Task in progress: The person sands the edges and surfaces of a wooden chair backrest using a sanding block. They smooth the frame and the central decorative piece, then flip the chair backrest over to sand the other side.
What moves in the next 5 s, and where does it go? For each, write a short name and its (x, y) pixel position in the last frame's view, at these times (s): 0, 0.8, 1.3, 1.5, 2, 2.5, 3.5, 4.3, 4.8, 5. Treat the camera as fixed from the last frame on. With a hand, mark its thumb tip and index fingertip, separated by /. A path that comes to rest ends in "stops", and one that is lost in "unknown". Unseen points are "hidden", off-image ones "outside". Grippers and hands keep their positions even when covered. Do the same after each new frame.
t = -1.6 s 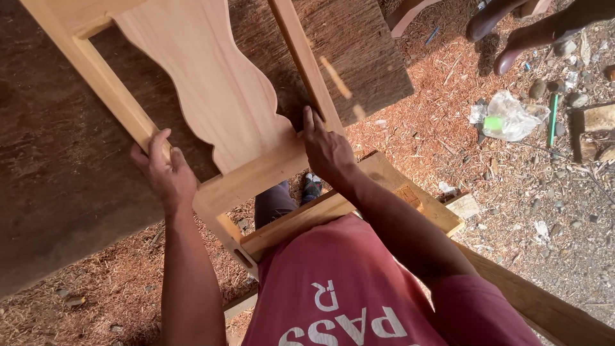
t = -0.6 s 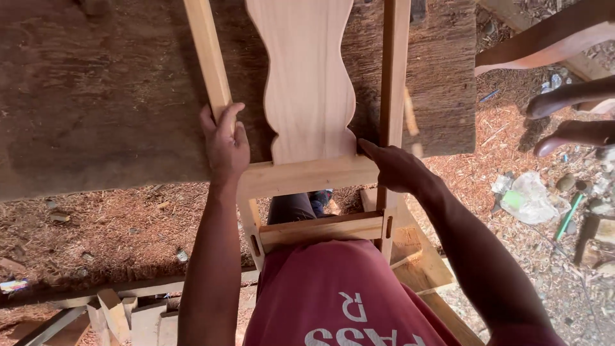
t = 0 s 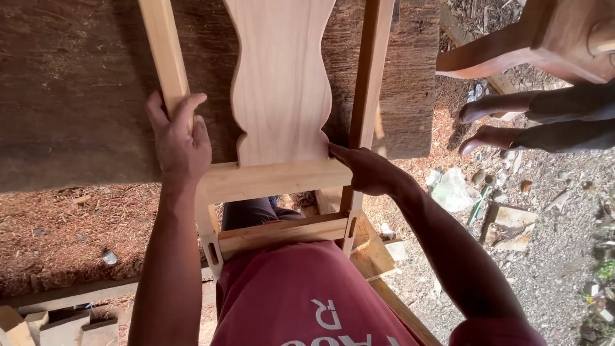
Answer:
wooden chair backrest: (281, 98) (281, 99) (282, 104) (281, 102) (280, 99) (281, 99) (281, 103) (257, 90) (270, 84) (274, 90)
small dark sanding block: (332, 149) (334, 155) (331, 155) (356, 145) (337, 154) (355, 154) (352, 156) (418, 206) (358, 144) (345, 148)
left hand: (198, 117)/(204, 96) (197, 119)/(203, 98) (197, 120)/(204, 99) (198, 119)/(203, 97) (197, 119)/(203, 97) (197, 119)/(202, 96) (195, 119)/(202, 96) (359, 173)/(342, 156) (342, 189)/(343, 151) (299, 193)/(289, 157)
right hand: (363, 179)/(331, 145) (347, 187)/(342, 181) (347, 183)/(341, 176) (385, 176)/(377, 171) (364, 177)/(355, 170) (374, 178)/(366, 173) (363, 173)/(362, 170) (420, 227)/(416, 195) (369, 172)/(361, 171) (355, 169)/(347, 166)

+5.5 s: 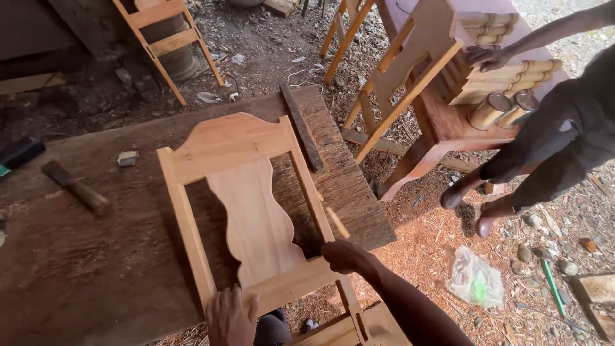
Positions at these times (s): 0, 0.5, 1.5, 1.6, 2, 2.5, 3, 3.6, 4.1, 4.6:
small dark sanding block: (308, 258) (292, 264) (210, 295) (206, 289) (212, 295) (202, 325) (214, 303) (214, 318) (219, 305) (223, 284)
left hand: (258, 296)/(236, 286) (208, 305)/(199, 302) (172, 279)/(166, 271) (171, 278)/(163, 271) (171, 279)/(161, 272) (167, 277)/(159, 272) (172, 279)/(162, 273) stops
right hand: (339, 259)/(335, 263) (321, 288)/(308, 285) (216, 324)/(205, 319) (215, 330)/(203, 324) (214, 343)/(203, 324) outside (222, 345)/(211, 331) outside (231, 344)/(216, 335) (245, 308)/(230, 310)

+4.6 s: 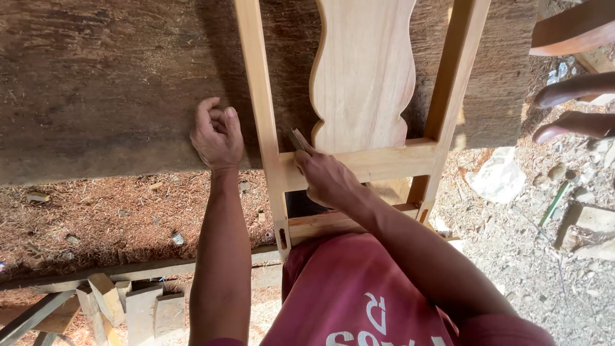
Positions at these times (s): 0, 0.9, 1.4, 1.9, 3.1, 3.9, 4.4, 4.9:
wooden chair backrest: (362, 88) (362, 88) (362, 88) (360, 86) (359, 86) (424, 117) (543, 156) (480, 102)
small dark sanding block: (302, 142) (330, 157) (322, 125) (395, 175) (448, 181) (537, 232) (415, 200) (331, 162)
left hand: (232, 110)/(221, 102) (236, 111)/(224, 103) (235, 109)/(223, 101) (276, 128)/(249, 115) (292, 166)/(293, 186) unknown
right hand: (326, 181)/(308, 178) (359, 196)/(338, 185) (353, 155)/(335, 145) (415, 229)/(394, 203) (429, 205)/(437, 168) (565, 268)/(492, 188) (408, 213)/(378, 181) (334, 146)/(324, 132)

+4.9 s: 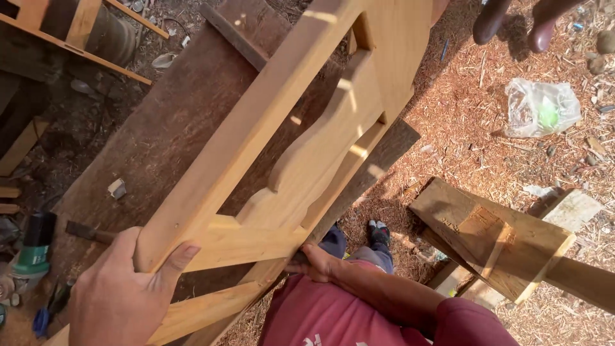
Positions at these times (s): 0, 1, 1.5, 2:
wooden chair backrest: (303, 183) (239, 186) (247, 180) (248, 173)
small dark sanding block: (299, 257) (315, 175) (309, 201) (327, 155)
left hand: (193, 243)/(145, 264) (169, 200)/(129, 190) (167, 194)/(136, 188) (164, 189)/(133, 177)
right hand: (291, 246)/(281, 241) (319, 209)/(309, 178) (332, 222)/(306, 196) (343, 194)/(323, 162)

